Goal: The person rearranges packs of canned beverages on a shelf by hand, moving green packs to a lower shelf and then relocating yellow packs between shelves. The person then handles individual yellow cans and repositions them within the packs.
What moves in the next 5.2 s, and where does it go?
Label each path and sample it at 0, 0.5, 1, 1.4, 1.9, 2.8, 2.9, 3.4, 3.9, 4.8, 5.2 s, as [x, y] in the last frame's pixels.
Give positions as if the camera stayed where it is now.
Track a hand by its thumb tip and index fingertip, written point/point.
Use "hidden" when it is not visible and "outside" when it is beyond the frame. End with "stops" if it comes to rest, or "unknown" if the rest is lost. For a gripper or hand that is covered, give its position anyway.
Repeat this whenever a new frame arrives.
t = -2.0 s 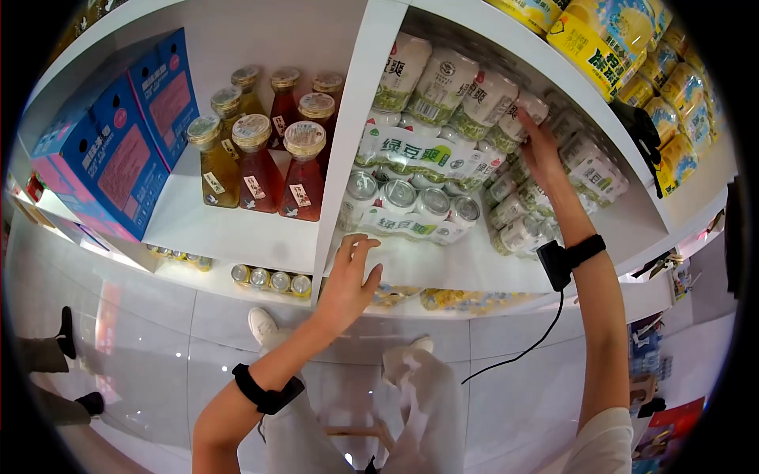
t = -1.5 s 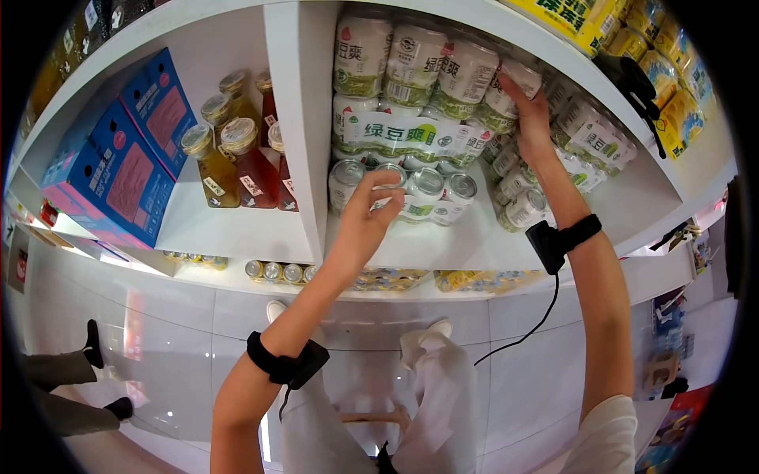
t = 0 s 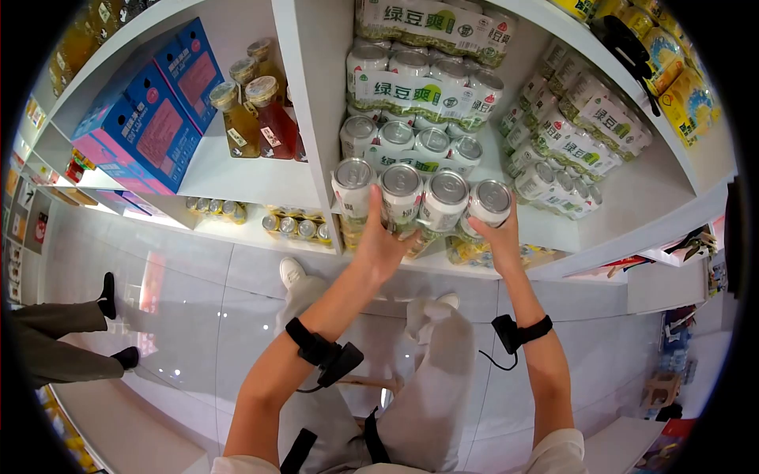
green and white four-can pack: [422, 199] [415, 187] [412, 184] [411, 184] [410, 185] [402, 181] [404, 181] [406, 185] [426, 250] [309, 321] [335, 289]
left hand: [370, 188]/[397, 189] [373, 174]/[392, 178] [382, 172]/[384, 179] [389, 213]/[372, 181] [385, 201]/[393, 161] [390, 225]/[385, 211] [388, 228]/[385, 217] [370, 233]/[371, 232] [342, 248]/[352, 253] [254, 300]/[306, 290] [274, 284]/[325, 258]
right hand: [468, 219]/[492, 187] [457, 205]/[477, 176] [454, 204]/[470, 177] [454, 207]/[471, 178] [447, 208]/[472, 183] [413, 206]/[426, 159] [413, 203]/[421, 159] [425, 210]/[418, 165] [450, 268]/[437, 229] [356, 352]/[338, 286] [388, 389]/[421, 307]

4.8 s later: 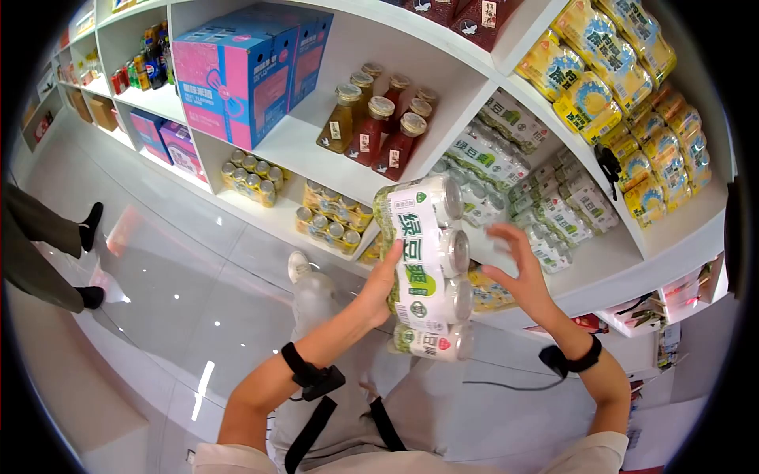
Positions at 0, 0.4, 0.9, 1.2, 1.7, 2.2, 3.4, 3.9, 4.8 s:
green and white four-can pack: [425, 267] [452, 246] [476, 244] [463, 217] [455, 215] stops
left hand: [402, 240]/[426, 247] [423, 232]/[445, 230] [449, 230]/[464, 238] [443, 203]/[457, 214] [436, 197]/[439, 206] [443, 203]/[436, 213] [426, 199]/[434, 182] unknown
right hand: [489, 266]/[496, 228] [474, 313]/[490, 270] [507, 277]/[512, 242] [495, 248]/[498, 216] [482, 236]/[483, 205] [479, 234]/[482, 204] [483, 239]/[502, 220] [482, 236]/[502, 220] [490, 244]/[510, 225]

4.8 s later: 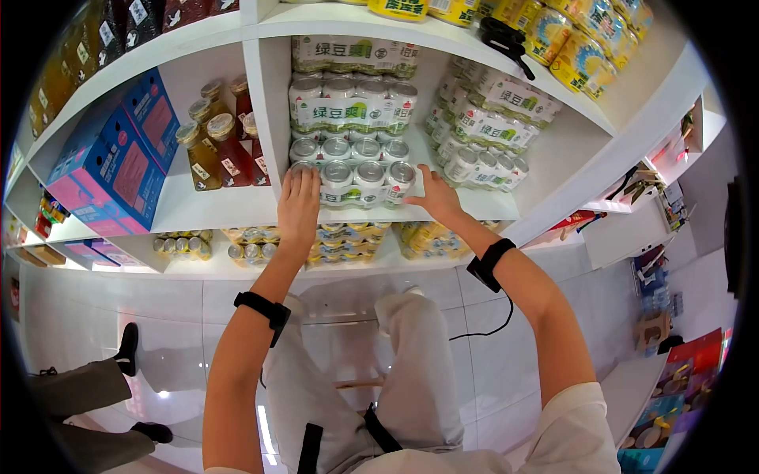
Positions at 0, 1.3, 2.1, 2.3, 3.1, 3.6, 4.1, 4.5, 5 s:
green and white four-can pack: [518, 97] [518, 97] [518, 97] [518, 97] [519, 107] [527, 154] [502, 199] [491, 194] [492, 189]
left hand: [313, 204]/[313, 167] [425, 206]/[430, 173] [470, 167]/[458, 139] [477, 133]/[455, 108] [520, 106]/[498, 72] [516, 166]/[515, 127] [487, 215]/[479, 179] [476, 205]/[466, 172] [478, 202]/[463, 172]
right hand: [404, 202]/[421, 168] [490, 182]/[522, 175] [499, 174]/[526, 169] [521, 154]/[529, 155] [555, 120]/[527, 122] [564, 168]/[530, 159] [535, 198]/[507, 201] [522, 189]/[496, 196] [521, 186]/[501, 190]

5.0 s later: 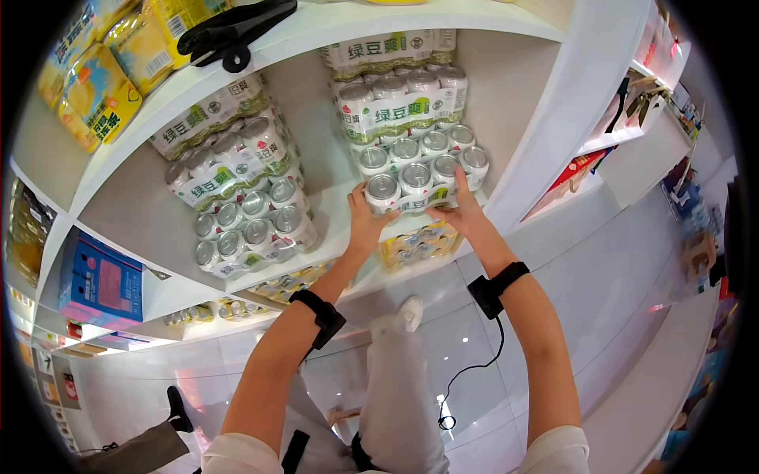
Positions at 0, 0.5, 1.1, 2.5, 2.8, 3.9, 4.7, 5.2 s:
left hand: [400, 213]/[368, 184] [401, 211]/[371, 180] [383, 253]/[348, 217] [294, 356]/[291, 340] [310, 329]/[307, 315] unknown
right hand: [458, 168]/[442, 178] [454, 174]/[453, 176] [430, 214]/[437, 223] [375, 399]/[386, 394] [383, 355]/[390, 353] [609, 153]/[591, 143] unknown

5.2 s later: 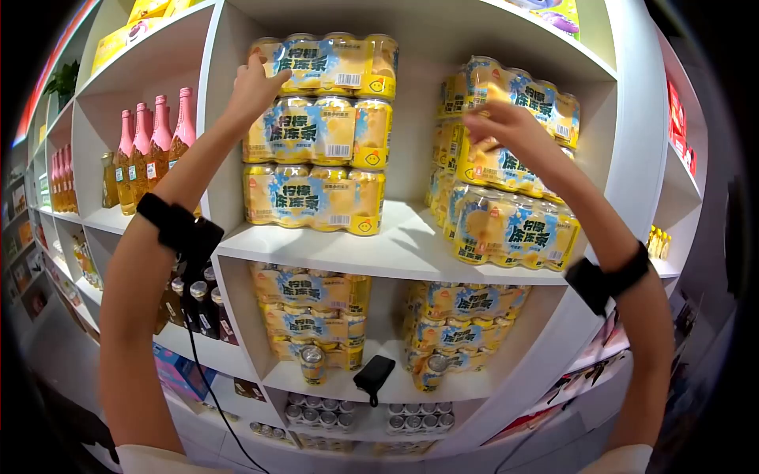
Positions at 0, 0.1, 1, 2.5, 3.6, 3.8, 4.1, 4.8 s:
yellow lemon tea four-can pack: [323, 66] [323, 65] [323, 65] [313, 205] [297, 207] [298, 207] [306, 204] [306, 204]
left hand: [290, 73]/[263, 62] [283, 76]/[250, 71] [276, 65]/[247, 75] [250, 186]/[246, 184] [280, 202]/[271, 170] [282, 202]/[273, 170] [306, 204]/[298, 168] [512, 223]/[467, 198]
right hand: [466, 116]/[467, 123] [391, 77]/[434, 68] [363, 64]/[378, 74] [365, 208]/[386, 191] [341, 223]/[379, 214] [343, 222]/[381, 210] [385, 253]/[407, 215] [545, 259]/[563, 223]

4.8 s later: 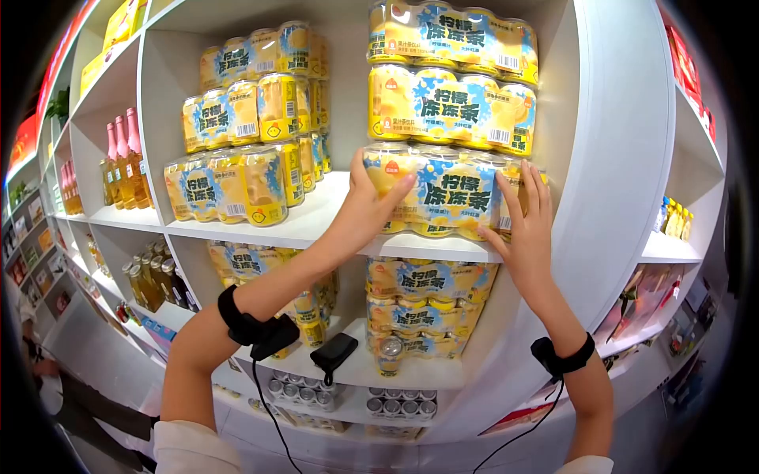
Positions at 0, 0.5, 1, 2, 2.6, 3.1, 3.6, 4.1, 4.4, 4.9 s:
yellow lemon tea four-can pack: [453, 38] [453, 38] [455, 38] [435, 7] [514, 348] [442, 383] [382, 401] [383, 437] [384, 462] [345, 473]
left hand: [411, 179]/[370, 156] [396, 15]/[358, 32] [415, 13]/[405, 33] outside [379, 363]/[349, 264] [364, 372]/[363, 317] [336, 390]/[325, 379] [341, 428]/[330, 415] [346, 458]/[340, 453] outside
right hand: [484, 227]/[502, 176] [498, 169]/[525, 127] [501, 52]/[541, 47] [509, 32]/[546, 8] [576, 314]/[597, 298] [501, 416]/[527, 407] [417, 408]/[432, 399] [421, 445]/[434, 429] [421, 459]/[429, 448] [377, 467]/[388, 460]

